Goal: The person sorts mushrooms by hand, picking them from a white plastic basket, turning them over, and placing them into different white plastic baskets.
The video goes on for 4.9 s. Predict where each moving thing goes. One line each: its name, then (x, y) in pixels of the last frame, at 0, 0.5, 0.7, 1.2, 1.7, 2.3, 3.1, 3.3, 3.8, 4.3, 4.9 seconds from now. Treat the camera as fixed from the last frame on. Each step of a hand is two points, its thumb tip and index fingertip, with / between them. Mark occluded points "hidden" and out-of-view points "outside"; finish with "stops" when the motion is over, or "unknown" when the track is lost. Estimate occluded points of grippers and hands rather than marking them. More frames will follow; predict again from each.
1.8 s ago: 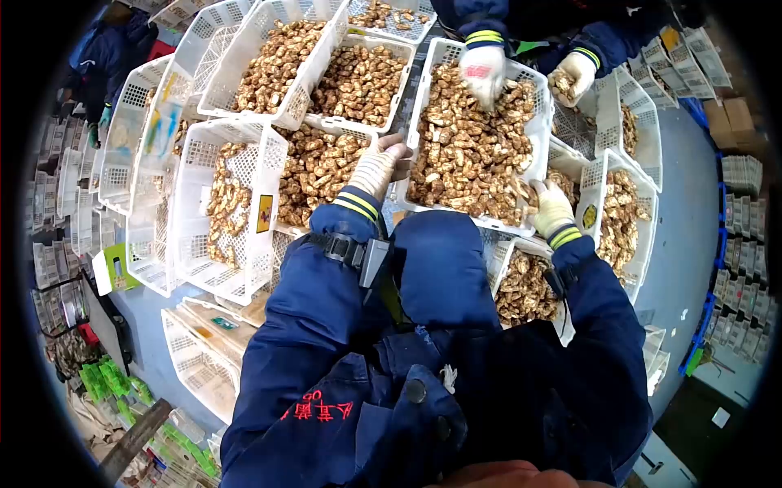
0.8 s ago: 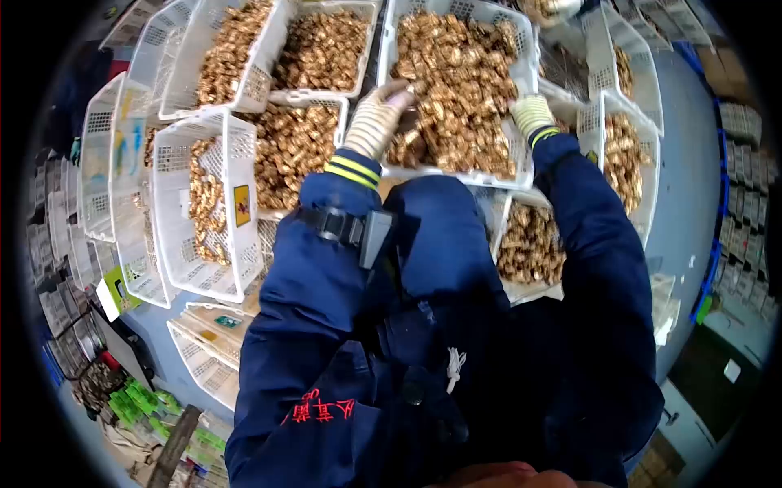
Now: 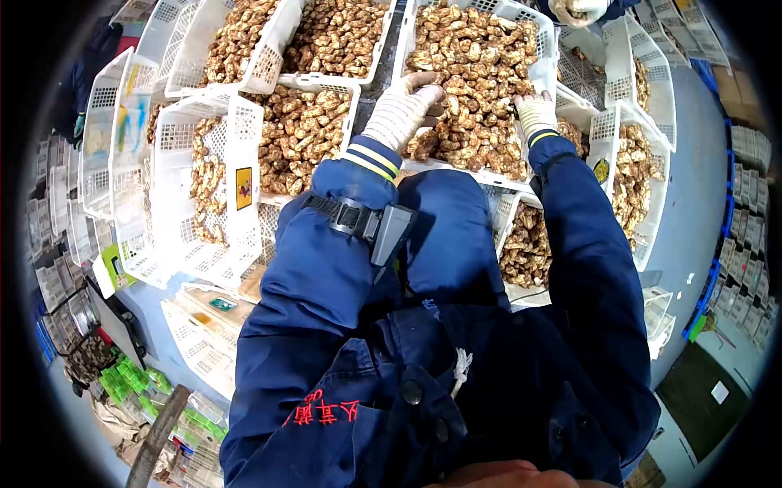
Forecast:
left hand: (443, 88)/(435, 79) (429, 87)/(424, 77) (431, 87)/(426, 78) (432, 87)/(429, 78) (433, 87)/(428, 79) (395, 61)/(392, 52) (390, 61)/(390, 53) (390, 61)/(389, 52) (397, 69)/(395, 62) (400, 66)/(398, 59) (404, 68)/(400, 59)
right hand: (522, 114)/(521, 103) (561, 190)/(561, 177) (530, 135)/(528, 118) (532, 155)/(532, 141) (532, 89)/(526, 86) (476, 106)/(488, 81) (474, 125)/(477, 101) (523, 150)/(525, 136) (475, 114)/(467, 100) (539, 173)/(539, 163) (512, 118)/(508, 113)

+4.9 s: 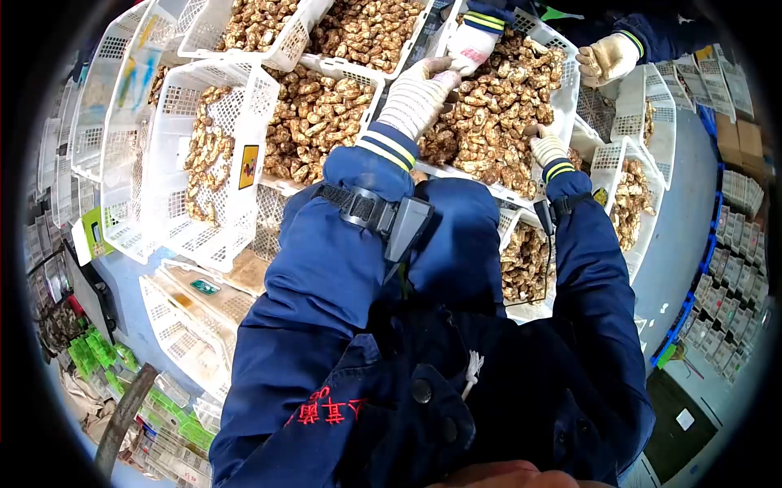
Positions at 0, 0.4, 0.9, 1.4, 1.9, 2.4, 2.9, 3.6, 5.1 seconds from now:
left hand: (460, 75)/(451, 64) (459, 73)/(452, 66) (457, 76)/(448, 65) (457, 74)/(450, 67) (472, 93)/(465, 81) (448, 75)/(444, 66) (448, 109)/(451, 97) (448, 125)/(443, 119) (479, 117)/(483, 99)
right hand: (531, 139)/(527, 133) (475, 130)/(491, 115) (487, 151)/(489, 128) (478, 136)/(487, 123) (486, 117)/(484, 108) (461, 143)/(468, 138) (486, 125)/(484, 114) (479, 126)/(479, 115) (488, 101)/(493, 86)

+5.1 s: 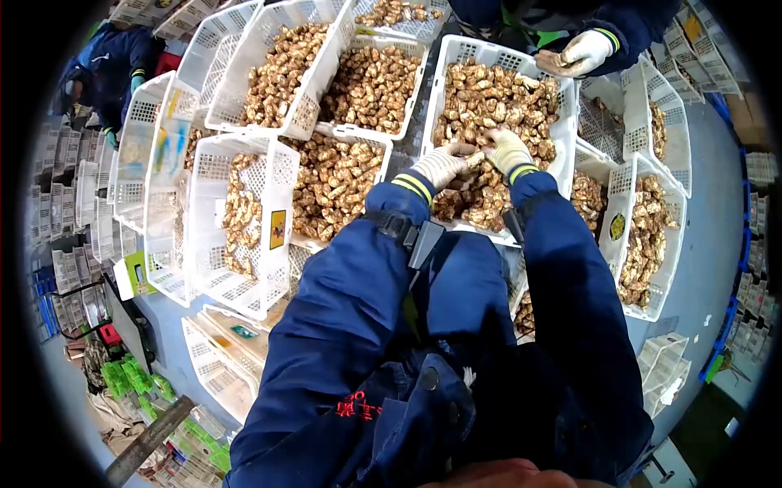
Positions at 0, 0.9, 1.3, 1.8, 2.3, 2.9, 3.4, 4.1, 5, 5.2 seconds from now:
handful of brown mushrooms: (472, 160) (387, 139) (392, 144) (444, 154) (421, 139) (454, 198) (425, 184) (287, 131) hidden hidden
small bunch of brown mushrooms: hidden hidden (510, 172) (489, 168) (492, 181) (497, 180) (474, 199) (488, 184) hidden hidden
left hand: (468, 171)/(474, 151) (383, 107)/(400, 112) (391, 113)/(394, 116) (456, 154)/(454, 142) (410, 124)/(421, 132) (474, 203)/(467, 180) (442, 194)/(428, 166) (295, 112)/(303, 112) (342, 128)/(342, 121) (352, 122)/(353, 115)
right hand: (485, 149)/(489, 134) (469, 151)/(459, 136) (517, 145)/(506, 142) (500, 137)/(472, 136) (503, 155)/(487, 148) (533, 162)/(500, 147) (494, 185)/(475, 163) (537, 179)/(492, 177) (467, 86)/(459, 81) (468, 161)/(467, 144)

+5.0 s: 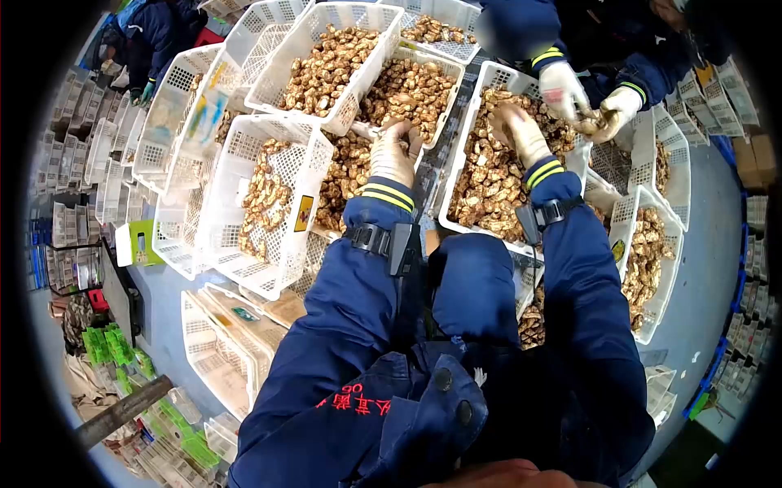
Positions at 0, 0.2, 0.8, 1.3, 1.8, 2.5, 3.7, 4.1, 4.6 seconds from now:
handful of brown mushrooms: hidden hidden hidden hidden hidden hidden (485, 163) (461, 141) (459, 136)
left hand: (399, 124)/(396, 118) (410, 120)/(408, 115) (416, 120)/(418, 116) (421, 120)/(420, 115) (422, 119)/(423, 114) (422, 119)/(423, 115) (484, 168)/(488, 155) (466, 147)/(461, 137) (461, 142)/(456, 132)
right hand: (508, 106)/(498, 102) (494, 174)/(494, 160) (488, 165)/(503, 156) (496, 183)/(498, 170) (535, 226)/(536, 214) (490, 208)/(490, 198) (524, 246)/(514, 238) (528, 241)/(524, 228) (515, 231)/(505, 226)

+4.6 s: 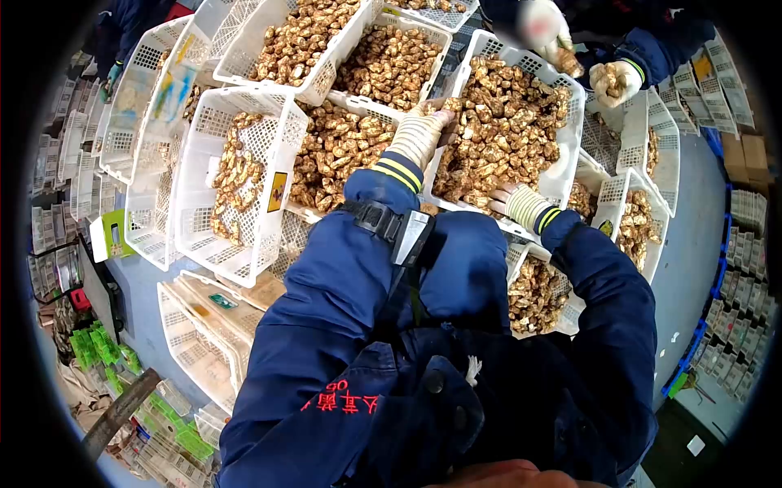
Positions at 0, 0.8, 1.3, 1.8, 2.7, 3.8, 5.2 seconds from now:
handful of brown mushrooms: (450, 107) (450, 107) (449, 106) (447, 105) (444, 104) (455, 115) (389, 75)
left hand: (453, 114)/(446, 102) (451, 113)/(447, 103) (450, 111)/(444, 101) (451, 112)/(443, 101) (450, 109)/(442, 99) (462, 119)/(458, 107) (373, 56)/(391, 60)
right hand: (504, 209)/(494, 203) (504, 182)/(498, 159) (547, 175)/(544, 169) (545, 179)/(544, 169) (570, 218)/(567, 219) (503, 185)/(511, 165) (544, 232)/(545, 221)

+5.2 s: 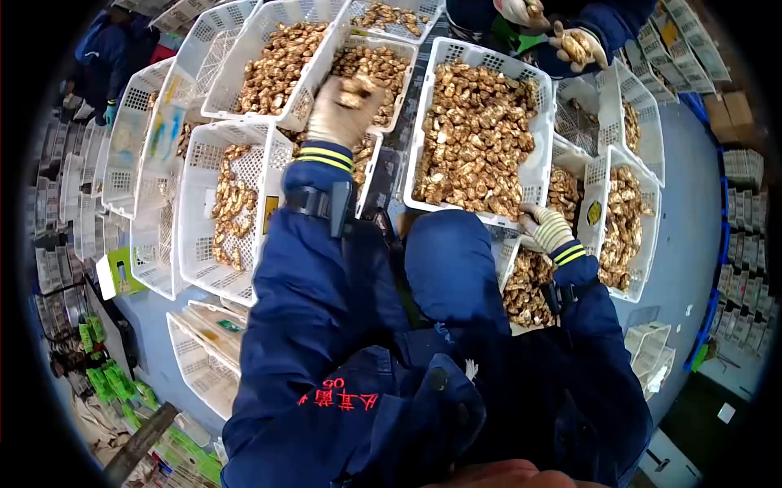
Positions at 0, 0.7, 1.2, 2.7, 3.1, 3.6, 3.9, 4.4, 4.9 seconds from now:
handful of brown mushrooms: (353, 93) (242, 189) hidden hidden hidden hidden hidden hidden hidden
brown and cream mushrooms: hidden hidden hidden hidden (466, 183) (473, 178) (471, 175) (450, 169) (447, 182)
left hand: (335, 78)/(354, 79) (231, 173)/(237, 174) (483, 173)/(481, 164) (465, 164)/(466, 158) (461, 148)/(481, 163) (468, 161)/(479, 154) (470, 159)/(474, 148) (450, 146)/(447, 142) (459, 162)/(456, 148)
right hand: (524, 218)/(525, 208) (501, 201)/(495, 185) (533, 185)/(522, 162) (505, 199)/(512, 192) (502, 162)/(494, 154) (505, 188)/(501, 180) (504, 191)/(502, 184) (501, 207)/(497, 191) (499, 210)/(503, 189)

